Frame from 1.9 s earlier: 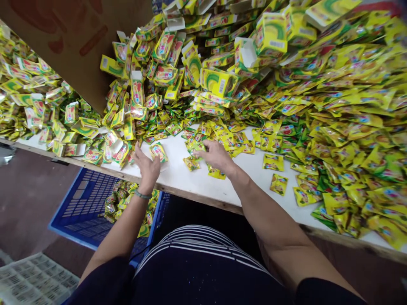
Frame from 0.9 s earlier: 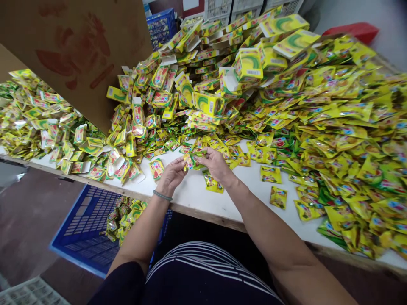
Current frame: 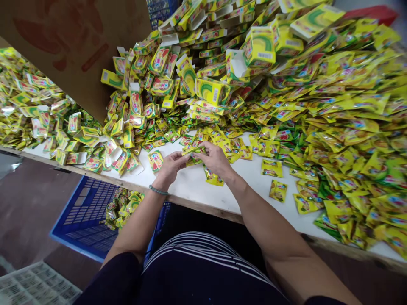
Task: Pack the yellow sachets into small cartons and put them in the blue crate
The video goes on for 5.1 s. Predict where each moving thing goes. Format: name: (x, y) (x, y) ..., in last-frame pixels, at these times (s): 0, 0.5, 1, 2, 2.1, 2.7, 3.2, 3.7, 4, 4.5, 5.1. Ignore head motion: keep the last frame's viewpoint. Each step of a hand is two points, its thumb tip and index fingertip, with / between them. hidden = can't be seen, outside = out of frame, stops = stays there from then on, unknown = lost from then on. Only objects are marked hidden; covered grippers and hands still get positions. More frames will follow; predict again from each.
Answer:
small yellow-green carton: (156, 161) (156, 161) (156, 159) (189, 164) (187, 163) (185, 165) (182, 162) (183, 164) (185, 165) (184, 166) (135, 195)
left hand: (190, 155)/(186, 156) (185, 160)/(183, 150) (162, 164)/(159, 155) (195, 160)/(193, 153) (193, 159)/(192, 153) (191, 156)/(187, 148) (186, 152)/(182, 146) (186, 153)/(179, 147) (187, 153)/(182, 148) (186, 154)/(184, 148) (148, 187)/(151, 179)
right hand: (192, 154)/(194, 151) (190, 158)/(193, 155) (193, 153)/(200, 155) (195, 150)/(195, 149) (196, 147)/(196, 145) (190, 153)/(186, 150) (188, 153)/(189, 157) (190, 153)/(189, 153) (191, 153)/(188, 151) (192, 156)/(186, 155) (211, 167)/(216, 161)

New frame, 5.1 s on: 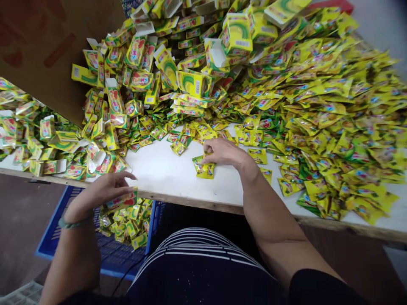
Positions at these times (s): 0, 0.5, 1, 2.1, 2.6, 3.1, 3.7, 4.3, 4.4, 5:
small yellow-green carton: (117, 167) (117, 167) (117, 167) (112, 167) (170, 159) (168, 163) (181, 161) (177, 164) (177, 160) (172, 160)
bunch of yellow and green sachets: (201, 162) (202, 162) (190, 153) (184, 148) (191, 141) (192, 140) (188, 145) (179, 150) hidden hidden
left hand: (137, 190)/(139, 181) (202, 165)/(196, 161) (190, 150)/(181, 149) (115, 164)/(86, 156) (162, 156)/(155, 145) (175, 164)/(170, 154) (186, 156)/(182, 151) (184, 156)/(181, 149) (182, 151)/(176, 142) (176, 149)/(168, 141)
right hand: (200, 162)/(204, 155) (203, 172)/(203, 164) (192, 149)/(194, 152) (179, 149)/(186, 149) (189, 138)/(194, 142) (191, 137)/(195, 142) (188, 146)/(190, 146) (183, 150)/(177, 140) (186, 142)/(183, 131) (178, 149)/(175, 146)

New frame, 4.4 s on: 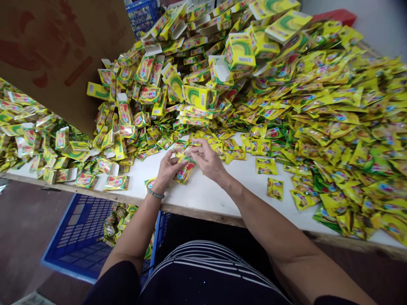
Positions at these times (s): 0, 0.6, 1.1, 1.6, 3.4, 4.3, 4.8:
small yellow-green carton: (184, 171) (179, 171) (183, 171) (176, 174) hidden hidden hidden
small yellow-green carton: (150, 183) (150, 183) (150, 183) (150, 183) (160, 167) (168, 175) (166, 174)
yellow sachet: hidden hidden hidden hidden (184, 142) (175, 164) (170, 162)
left hand: (189, 162)/(182, 152) (183, 159)/(174, 152) (186, 162)/(179, 154) (179, 160)/(175, 153) (161, 165)/(156, 164) (171, 168)/(167, 165) (168, 167)/(165, 164)
right hand: (193, 153)/(190, 142) (185, 160)/(182, 156) (187, 158)/(186, 158) (182, 164)/(176, 158) (179, 147)/(180, 143) (180, 147)/(182, 145) (180, 152)/(182, 149)

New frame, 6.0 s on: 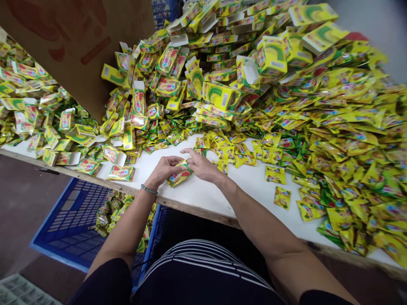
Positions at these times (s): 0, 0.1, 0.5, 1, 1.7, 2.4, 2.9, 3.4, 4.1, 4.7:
small yellow-green carton: (179, 175) (179, 176) (175, 168) (176, 169) (179, 171) (174, 171) (157, 181) hidden hidden hidden
bunch of yellow and green sachets: hidden hidden hidden hidden hidden hidden hidden (202, 152) (194, 159) (191, 164)
left hand: (187, 169)/(185, 163) (187, 168)/(185, 162) (179, 155)/(174, 149) (180, 157)/(175, 152) (182, 160)/(177, 155) (176, 158)/(172, 153) (163, 172)/(160, 165) (192, 167)/(183, 162) (192, 162)/(189, 158) (134, 169)/(118, 166)
right hand: (189, 165)/(181, 153) (188, 166)/(180, 151) (182, 158)/(183, 157) (181, 159)/(181, 153) (186, 159)/(185, 159) (183, 160)/(176, 159) (190, 151)/(186, 143) (198, 153)/(193, 150) (193, 151)/(196, 155) (188, 164)/(196, 168)

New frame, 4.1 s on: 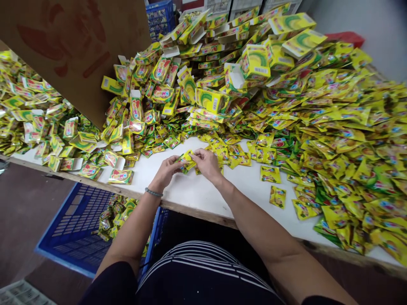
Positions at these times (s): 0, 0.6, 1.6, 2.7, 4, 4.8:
small yellow-green carton: (121, 176) (117, 182) (177, 184) (181, 188) (173, 184) (169, 179)
left hand: (186, 164)/(183, 161) (132, 173)/(116, 171) (184, 181)/(174, 176) (191, 187)/(187, 177) (172, 179)/(163, 168) (173, 177)/(169, 171)
right hand: (187, 154)/(190, 158) (182, 167)/(191, 170) (186, 160)/(193, 164) (183, 171)/(191, 171) (174, 177)/(175, 169) (173, 168)/(174, 166)

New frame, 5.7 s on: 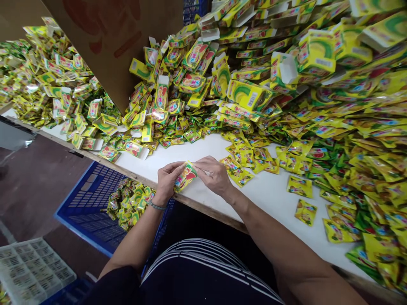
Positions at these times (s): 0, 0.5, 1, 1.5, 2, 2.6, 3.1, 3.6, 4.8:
small yellow-green carton: (185, 176) (187, 177) (185, 178) (131, 195) hidden hidden hidden hidden hidden
left hand: (186, 166)/(185, 163) (188, 168)/(186, 165) (187, 166)/(185, 164) (145, 180)/(140, 177) (192, 134)/(186, 132) (218, 160)/(213, 155) (221, 146)/(210, 149) unknown
right hand: (194, 168)/(188, 167) (198, 173)/(191, 174) (190, 171)/(184, 161) (220, 157)/(222, 158) (223, 160)/(222, 159) (221, 157)/(222, 156) (216, 156)/(216, 156) (224, 152)/(224, 153) (220, 159)/(219, 156)

